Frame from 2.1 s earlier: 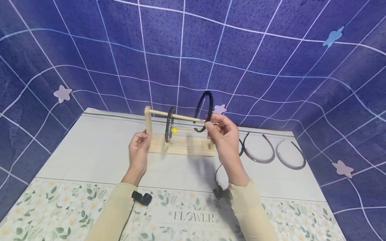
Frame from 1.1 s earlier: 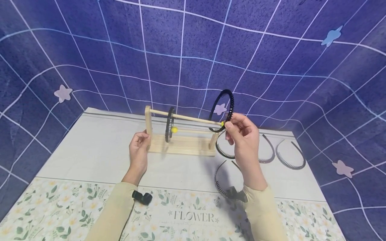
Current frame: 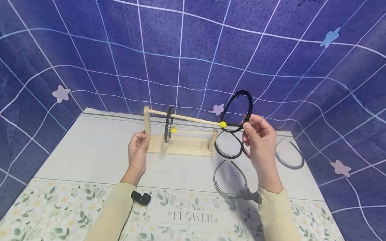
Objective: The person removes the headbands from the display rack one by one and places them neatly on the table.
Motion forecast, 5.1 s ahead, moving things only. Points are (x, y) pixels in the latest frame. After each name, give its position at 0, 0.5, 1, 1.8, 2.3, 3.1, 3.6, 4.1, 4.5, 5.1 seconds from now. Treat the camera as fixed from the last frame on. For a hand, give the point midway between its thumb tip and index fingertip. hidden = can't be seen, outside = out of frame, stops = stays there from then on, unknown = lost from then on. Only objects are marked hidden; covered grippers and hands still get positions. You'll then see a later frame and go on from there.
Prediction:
black toothed headband: (238, 111) (243, 117) (249, 129) (262, 143) (265, 156) (271, 170) (270, 181) (268, 186) stops
right hand: (241, 122) (245, 129) (248, 140) (265, 154) (271, 170) (277, 186) (279, 196) (276, 200) (274, 200) (289, 187)

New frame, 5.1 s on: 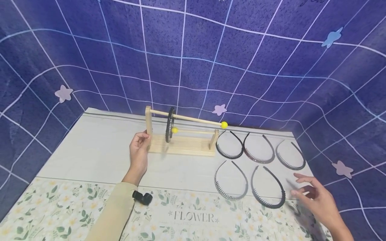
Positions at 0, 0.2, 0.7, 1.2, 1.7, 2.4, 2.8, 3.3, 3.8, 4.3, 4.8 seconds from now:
right hand: (290, 187) (291, 181) (274, 171) (256, 160) (236, 159) (210, 152) (194, 147) (176, 139) (164, 130) stops

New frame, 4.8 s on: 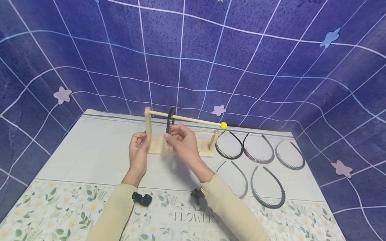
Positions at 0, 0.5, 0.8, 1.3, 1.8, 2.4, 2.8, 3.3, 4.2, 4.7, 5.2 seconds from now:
black toothed headband: (170, 125) (173, 119) (176, 114) (188, 111) (200, 113) (220, 112) (231, 114) (240, 120) (265, 136) (275, 144) (284, 155)
right hand: (162, 133) (168, 128) (173, 123) (187, 120) (201, 121) (222, 122) (233, 122) (243, 128) (262, 147) (276, 157) (289, 167)

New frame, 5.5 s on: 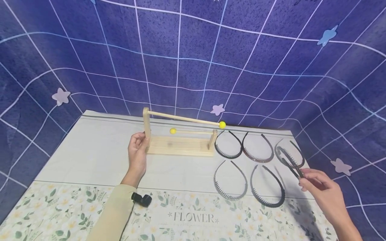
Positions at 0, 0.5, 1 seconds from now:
black toothed headband: (291, 163) (306, 180) (307, 189)
right hand: (296, 179) (310, 197) (312, 205)

